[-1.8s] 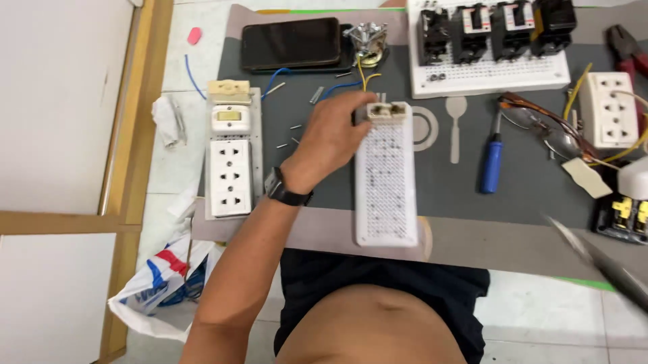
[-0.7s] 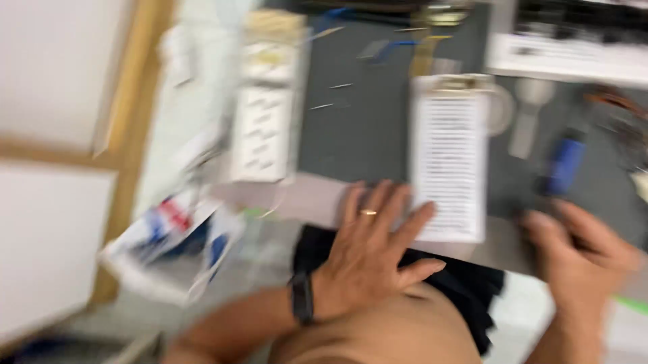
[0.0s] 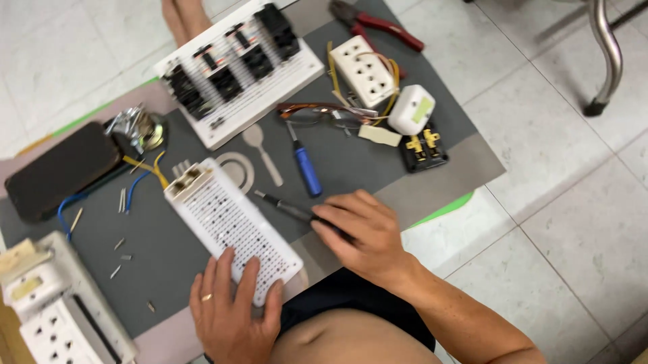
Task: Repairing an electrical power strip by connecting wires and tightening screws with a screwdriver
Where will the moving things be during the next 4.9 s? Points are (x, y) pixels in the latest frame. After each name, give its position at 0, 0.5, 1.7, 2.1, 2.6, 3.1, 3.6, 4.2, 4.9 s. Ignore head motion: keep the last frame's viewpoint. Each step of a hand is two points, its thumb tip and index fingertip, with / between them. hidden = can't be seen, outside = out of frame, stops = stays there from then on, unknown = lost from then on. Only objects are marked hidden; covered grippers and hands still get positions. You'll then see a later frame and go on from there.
white switch with green rocker and wires: (411, 109) (425, 84) (141, 179) (115, 198) (115, 175) (124, 170) (128, 166) (124, 165) (151, 180)
black precision screwdriver with blue cap: (302, 214) (282, 238) stops
left hand: (277, 281)/(256, 262) (271, 285)/(253, 265) (150, 204)/(150, 219) (141, 214)/(142, 208) (134, 208)/(142, 250) (141, 201)/(149, 243) (151, 197)/(151, 239) (150, 194)/(136, 234) (166, 201)/(155, 229)
right hand: (320, 216)/(320, 212) (402, 112)/(433, 45) (185, 209)/(176, 201) (181, 191)/(167, 181) (196, 179)/(186, 171) (200, 177)/(188, 173) (202, 179)/(190, 174) (190, 195)/(192, 195) (184, 236)/(182, 230)

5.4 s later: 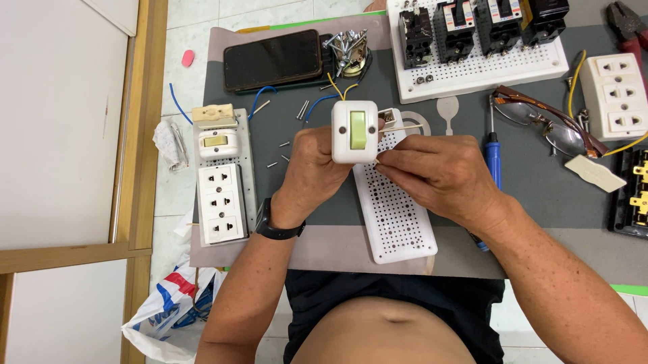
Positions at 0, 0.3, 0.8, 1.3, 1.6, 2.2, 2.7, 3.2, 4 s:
white switch with green rocker and wires: (355, 131) (349, 126) (352, 92) (362, 88) (363, 88) (394, 82) (360, 90) (370, 102) (374, 124)
left hand: (375, 132)/(371, 151) (376, 131)/(373, 147) (375, 132)/(368, 149) (372, 130)/(343, 151) (373, 127)/(343, 148) (383, 120)/(356, 140) (370, 131)/(354, 151) (355, 112)/(337, 54) (388, 149)/(380, 103)
right hand: (382, 158)/(374, 160) (386, 154)/(380, 157) (403, 143)/(402, 140) (397, 141)/(398, 137) (391, 145)/(394, 143) (383, 149)/(383, 151) (381, 145)/(379, 139) (376, 160)/(377, 164) (371, 154)/(396, 161)

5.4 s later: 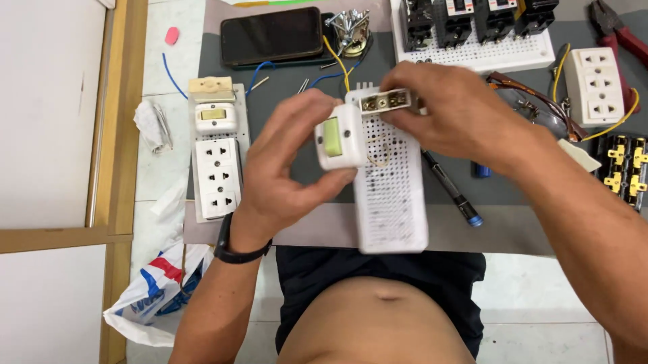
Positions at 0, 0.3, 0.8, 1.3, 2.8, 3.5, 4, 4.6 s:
white perforated mounting board with fuse holder: (389, 170) (398, 197) (464, 223) (462, 351) (439, 276) (454, 285) (429, 322) (381, 215)
white switch with green rocker and wires: (340, 138) (361, 132) (347, 145) (349, 257) (377, 242) (403, 261) (415, 259) (379, 189)
left hand: (352, 169)/(333, 110) (378, 173)/(352, 133) (371, 159)/(422, 98) (392, 284)/(372, 216) (397, 256)/(420, 217) (476, 317)/(450, 237) (458, 301)/(420, 249) (393, 222)/(375, 179)
right hand: (390, 120)/(382, 94) (384, 116)/(386, 91) (425, 122)/(458, 77) (391, 256)/(440, 193) (487, 274)/(483, 277) (459, 278)/(467, 273) (408, 236)/(406, 216) (371, 190)/(377, 174)

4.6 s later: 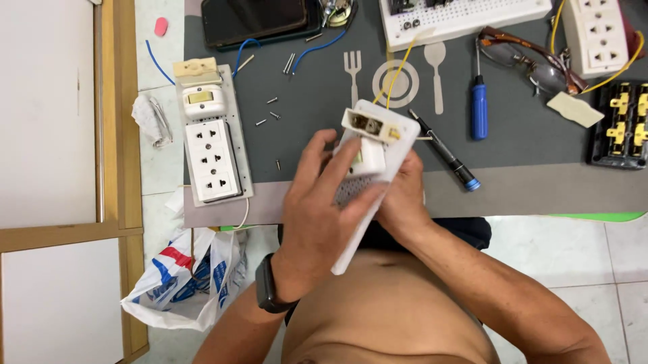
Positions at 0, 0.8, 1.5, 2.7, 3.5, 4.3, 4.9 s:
white perforated mounting board with fuse holder: (367, 182) (358, 149) (363, 149) (358, 148) (367, 158) (363, 152) (355, 153)
white switch with green rocker and wires: (364, 157) (383, 132) (387, 133) (379, 136) (373, 118) (384, 137) (383, 137)
black precision screwdriver with blue cap: (446, 152) (473, 126) (486, 120) stops
blue-handled screwdriver: (479, 104) (484, 102) (496, 101) stops
left hand: (378, 188)/(356, 145) (390, 164)/(375, 116) (399, 144)/(382, 126) (378, 154)/(367, 123) (373, 130)/(359, 105) (387, 154)/(375, 128) (384, 155)/(371, 129)
right hand: (358, 160)/(364, 142) (486, 144)/(483, 131) (414, 128)/(417, 104) (412, 137)/(417, 121) (418, 110)/(423, 108) (415, 138)/(419, 115) (409, 130)/(413, 109)

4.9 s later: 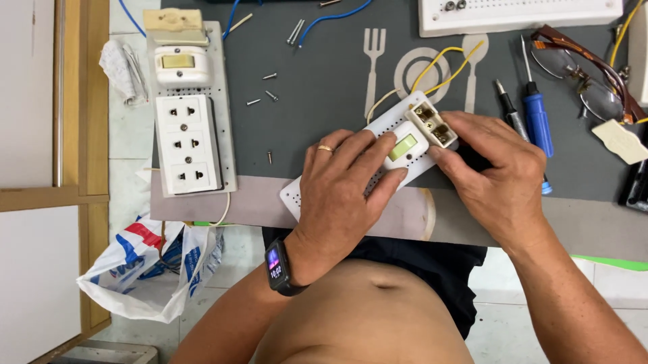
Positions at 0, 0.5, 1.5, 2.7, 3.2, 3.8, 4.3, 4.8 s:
white perforated mounting board with fuse holder: (367, 160) (367, 160) (397, 165) stops
white switch with green rocker and wires: (404, 147) (402, 149) (394, 133) (416, 128) (413, 130) (413, 127) (413, 135) (419, 137)
long silver screw: (298, 31) (298, 31) (298, 31) (406, 122) stops
long silver screw: (294, 30) (294, 30) (294, 30) (294, 30) (294, 30) (289, 32) (425, 121) (432, 126)
left hand: (401, 167)/(392, 135) (399, 172)/(385, 135) (412, 224)/(372, 164) (399, 116)/(388, 127) (383, 118)/(403, 114) (274, 35)/(268, 35) (416, 115)/(413, 125) (416, 118)/(420, 128)
right hand: (435, 141)/(445, 116) (416, 161)/(423, 150) (393, 145)/(410, 113) (410, 147)/(439, 112) (414, 152)/(429, 108) (416, 151)/(431, 110) (413, 153)/(434, 112) (419, 156)/(442, 128)

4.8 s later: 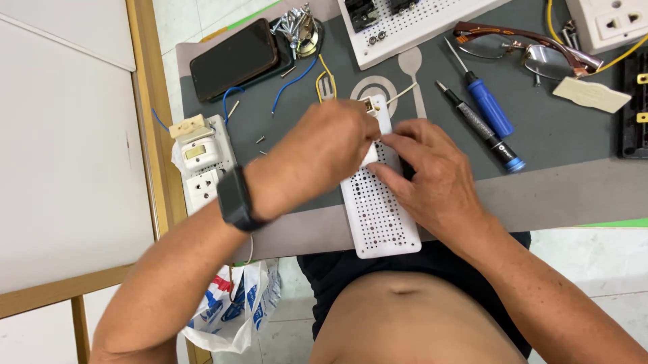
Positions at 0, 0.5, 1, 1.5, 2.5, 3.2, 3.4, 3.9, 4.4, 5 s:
white perforated mounting board with fuse holder: (378, 180) (358, 179) (354, 171) (372, 189) (358, 134) (366, 137) (367, 137) (367, 136) (360, 135) (352, 139)
white switch with green rocker and wires: (369, 153) (353, 147) (351, 147) (393, 166) (370, 121) (375, 122) (376, 123) (375, 122) (374, 122) (371, 117)
black precision screwdriver with blue cap: (481, 127) (481, 127) (481, 127) (481, 125) (505, 148) (495, 138) (494, 140) (494, 139) (498, 140) (515, 92)
long silver screw: (377, 141) (371, 129) (371, 129) (371, 129) (371, 129) (371, 129) (371, 129) (371, 129) hidden hidden
left hand: (359, 138)/(369, 145) (374, 224)/(339, 165) (363, 223)/(345, 156) (340, 242)/(357, 145) (367, 138)/(368, 113) (371, 140)/(366, 117) (373, 141)/(368, 120) (371, 139)/(367, 118) (373, 142)/(368, 119) (368, 139)/(366, 123)
right hand: (375, 168)/(384, 139) (469, 191)/(477, 181) (455, 173)/(479, 156) (496, 159)/(511, 150) (531, 132)/(562, 115) (496, 135)/(547, 93) (496, 134)/(547, 92) (498, 133)/(547, 93) (499, 132)/(549, 92) (530, 88)/(519, 76)

